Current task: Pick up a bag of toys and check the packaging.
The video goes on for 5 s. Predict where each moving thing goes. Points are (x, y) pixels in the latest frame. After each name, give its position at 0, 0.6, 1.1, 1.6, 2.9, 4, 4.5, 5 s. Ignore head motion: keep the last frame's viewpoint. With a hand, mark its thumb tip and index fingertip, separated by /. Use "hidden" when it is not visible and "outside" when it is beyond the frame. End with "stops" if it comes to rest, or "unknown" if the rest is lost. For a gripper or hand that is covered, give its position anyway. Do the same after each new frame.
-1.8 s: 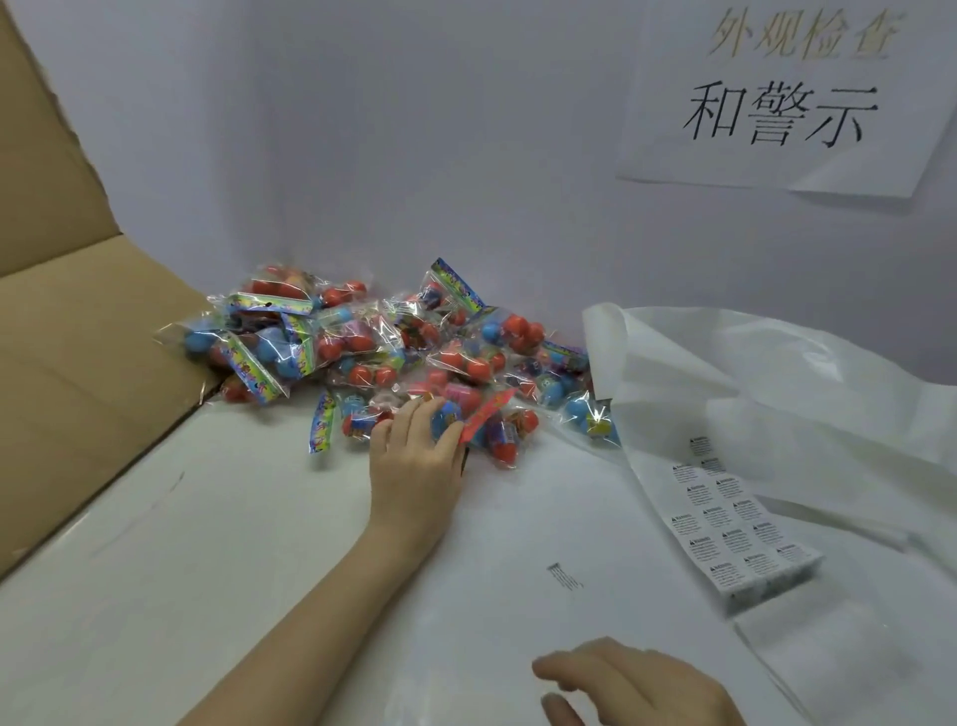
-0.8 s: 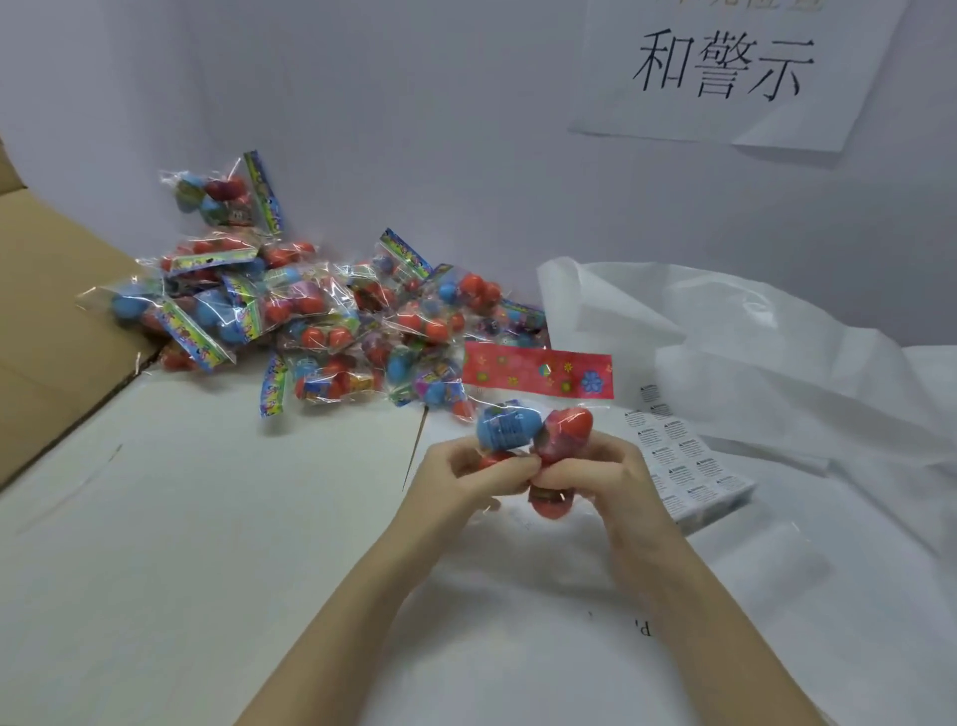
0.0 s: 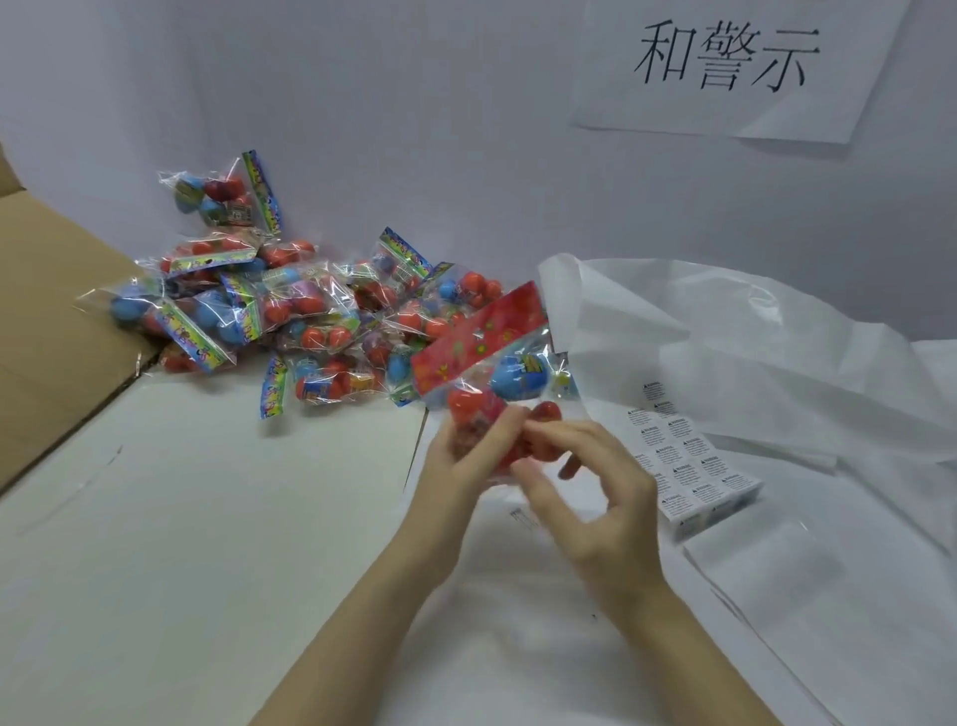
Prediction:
toy egg bag with red header: (496, 382) (547, 437) (481, 380) (492, 382) (430, 427) (426, 428) (396, 422) (518, 399)
left hand: (537, 409)/(538, 404) (558, 493)/(556, 458) (502, 436)/(489, 391) (499, 433)/(494, 397) (491, 436)/(505, 426) (478, 426)/(492, 418) (463, 433)/(469, 424) (528, 462)/(515, 420)
right hand: (512, 461)/(516, 421) (534, 453)/(539, 436) (545, 446)/(550, 398) (561, 434)/(558, 416) (510, 464)/(505, 436) (476, 493)/(480, 492) (494, 475)/(508, 518) (552, 431)/(525, 439)

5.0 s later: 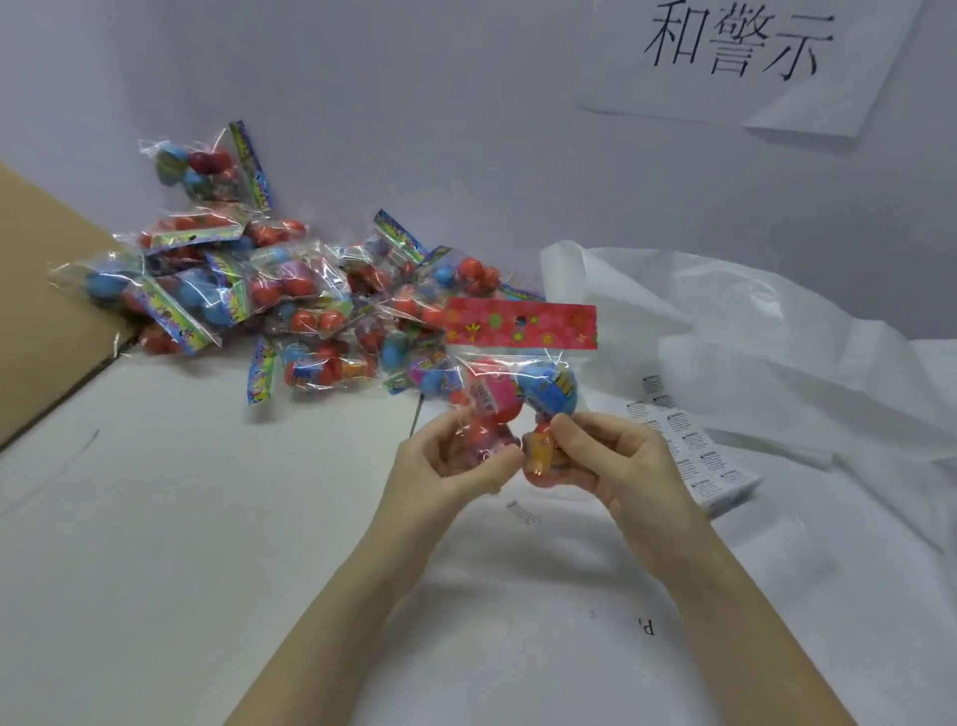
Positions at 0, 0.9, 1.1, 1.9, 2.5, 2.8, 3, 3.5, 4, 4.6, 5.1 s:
toy egg bag with red header: (520, 389) (490, 380) (491, 381) (485, 387) (567, 555) (566, 551) (567, 530) (554, 519) (550, 496) (543, 479) (530, 468)
left hand: (528, 455)/(516, 411) (503, 442)/(504, 398) (520, 449)/(499, 406) (512, 454)/(509, 438) (552, 448)/(545, 460) (555, 458)/(530, 461) (523, 454)/(536, 457) (551, 466)/(557, 458) (551, 474)/(555, 442) (561, 467)/(548, 420) (551, 467)/(519, 416)
right hand: (557, 424)/(527, 431) (533, 429)/(503, 433) (534, 439)/(515, 428) (553, 433)/(534, 433) (591, 474)/(580, 450) (585, 451)/(572, 441) (543, 471)/(534, 415) (550, 464)/(541, 403) (550, 420)/(558, 379) (556, 412)/(557, 397) (553, 418)/(556, 382)

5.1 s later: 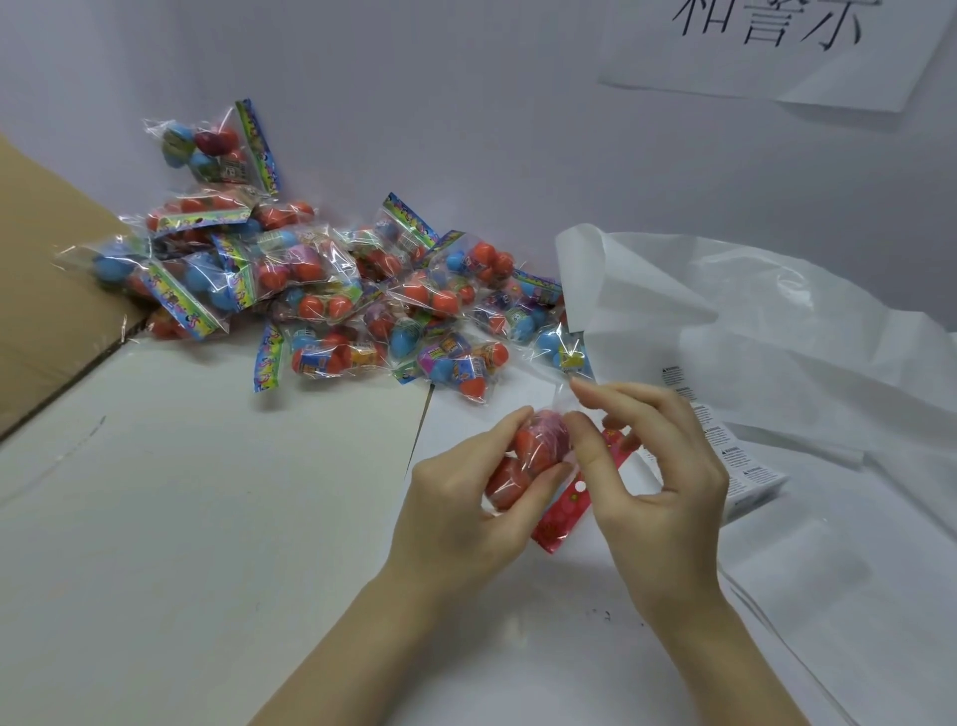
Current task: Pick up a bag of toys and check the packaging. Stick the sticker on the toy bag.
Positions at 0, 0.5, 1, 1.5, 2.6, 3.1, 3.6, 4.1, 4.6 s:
toy egg bag with red header: (546, 464) (551, 481) (538, 468) (532, 452) (567, 515) (562, 460) (490, 376) (592, 272) (587, 341)
white backing sheet of warning stickers: (725, 446) (725, 446) (725, 446) (725, 446) (725, 446) (700, 468) (671, 454) (662, 440) (649, 458)
left hand: (568, 463)/(534, 409) (576, 483)/(547, 426) (566, 465)/(526, 408) (551, 458)/(507, 404) (567, 447)/(555, 426) (515, 408)/(527, 409) (460, 377)/(500, 360) (549, 303)/(592, 311) (531, 342)/(569, 335)
right hand: (570, 411)/(575, 373) (571, 439)/(569, 417) (563, 426)/(573, 427) (578, 419)/(581, 425) (614, 387)/(596, 363) (660, 381)/(657, 387) (648, 395)/(669, 370) (657, 349)/(653, 335) (627, 384)/(627, 365)

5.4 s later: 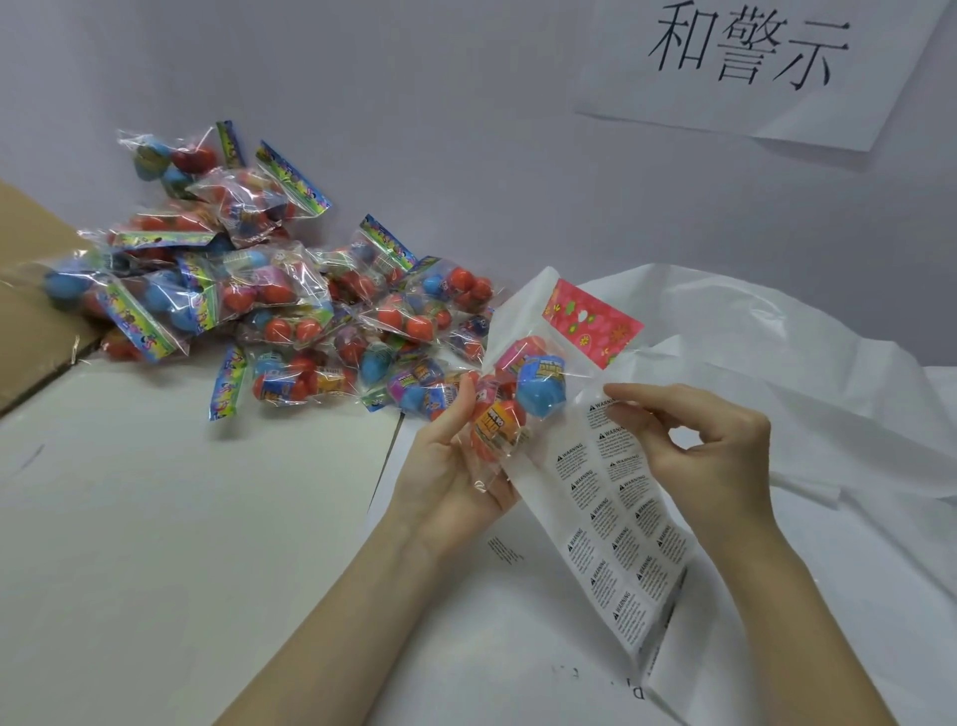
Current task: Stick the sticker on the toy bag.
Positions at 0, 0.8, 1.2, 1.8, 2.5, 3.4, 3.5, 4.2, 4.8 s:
toy egg bag with red header: (535, 374) (541, 374) (488, 341) (543, 333) (556, 337) (535, 335) (538, 326) (489, 343) (504, 347)
white backing sheet of warning stickers: (606, 501) (606, 496) (580, 483) (590, 498) stops
small white warning sticker: (603, 413) (598, 405) (576, 363) (657, 354) (678, 349) (682, 333) (664, 335) (652, 363) (562, 407)
left hand: (480, 380)/(540, 385) (482, 375)/(537, 368) (469, 361)/(482, 356) (469, 363)/(528, 368) (526, 395)/(559, 390) (504, 387)/(547, 390) (503, 381)/(547, 381) (507, 384)/(519, 378) (529, 394)/(528, 378)
right hand: (606, 408)/(610, 372) (611, 398)/(610, 395) (568, 387)/(656, 363) (580, 407)/(659, 358) (613, 398)/(678, 349) (591, 399)/(679, 334) (602, 398)/(671, 334) (625, 389)/(648, 362) (548, 417)/(574, 411)

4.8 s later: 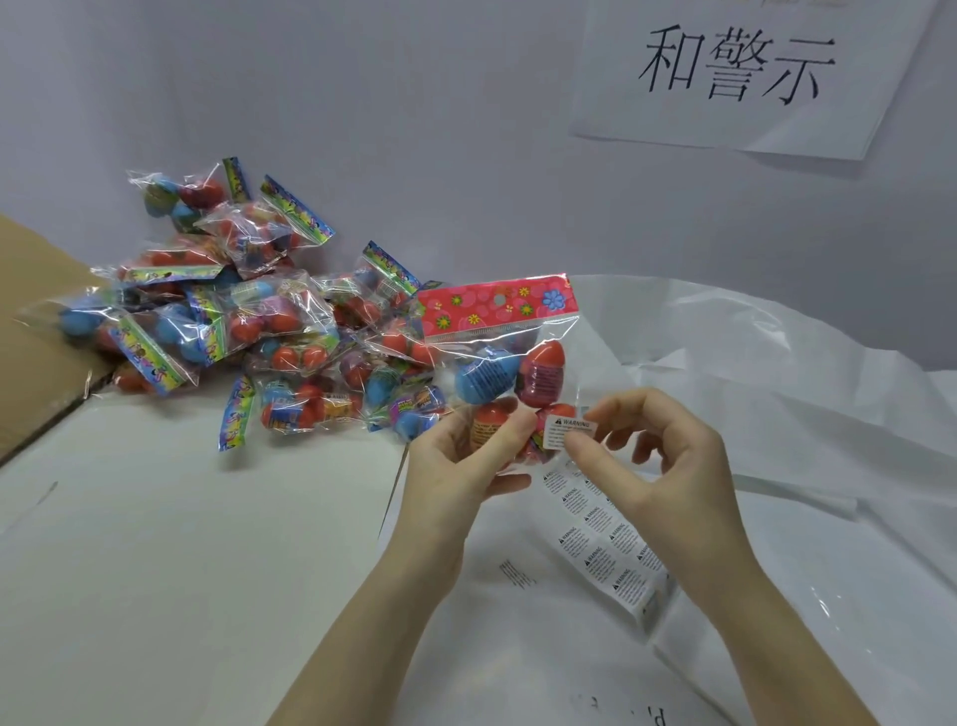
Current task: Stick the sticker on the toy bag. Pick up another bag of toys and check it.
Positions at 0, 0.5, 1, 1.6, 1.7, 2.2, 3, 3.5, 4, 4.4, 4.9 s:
toy egg bag with red header: (508, 371) (506, 376) (559, 367) (881, 484) stops
toy egg bag with blue-green header: (413, 415) (413, 415) (413, 415) (427, 417) (429, 416) (461, 354) (528, 427) (606, 423) (504, 387) stops
small white warning sticker: (568, 433) (565, 428) (606, 426) hidden hidden hidden hidden hidden hidden hidden hidden
left hand: (535, 417)/(534, 399) (549, 429)/(539, 418) (592, 429)/(568, 403) (434, 417)/(396, 419) (431, 420)/(394, 421) (470, 408)/(448, 384) (524, 453)/(535, 452) (543, 414)/(500, 394) (491, 392)/(524, 392) (524, 421)/(517, 393) (513, 414)/(511, 386)
right hand: (555, 438)/(581, 433) (533, 435)/(568, 401) (607, 406)/(586, 418) (595, 413)/(604, 387) (589, 418)/(589, 401) (512, 444)/(517, 416) (557, 443)/(553, 390) (579, 414)/(586, 398) (560, 433)/(555, 381) (547, 430)/(564, 391) (560, 425)/(562, 437)

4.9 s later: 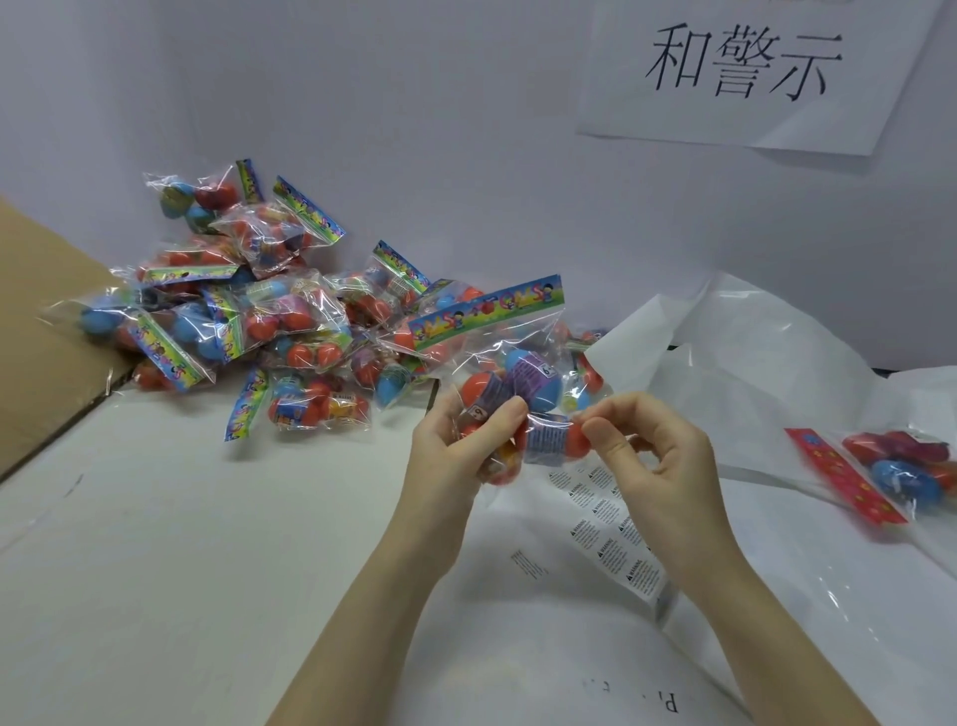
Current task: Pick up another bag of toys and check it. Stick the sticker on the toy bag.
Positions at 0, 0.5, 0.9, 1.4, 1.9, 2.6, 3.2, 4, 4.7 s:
toy egg bag with blue-green header: (511, 383) (534, 357) (455, 382) (471, 406) (488, 424) (484, 427) (500, 426) stops
white backing sheet of warning stickers: (601, 521) (601, 521) (601, 521) (603, 519) (594, 522) (590, 513) (597, 527) (594, 539) (595, 537)
left hand: (525, 406)/(522, 381) (510, 389)/(472, 385) (511, 411)/(505, 387) (509, 434)/(510, 400) (527, 431)/(535, 420) (505, 425)/(534, 404) (521, 467)/(535, 424) (519, 467)/(549, 444) (528, 465)/(562, 445)
right hand: (571, 417)/(573, 429) (568, 407)/(583, 376) (581, 425)/(568, 411) (577, 461)/(599, 430) (560, 447)/(546, 418) (569, 448)/(559, 408) (567, 473)/(567, 439) (587, 458)/(575, 448) (575, 451)/(568, 426)

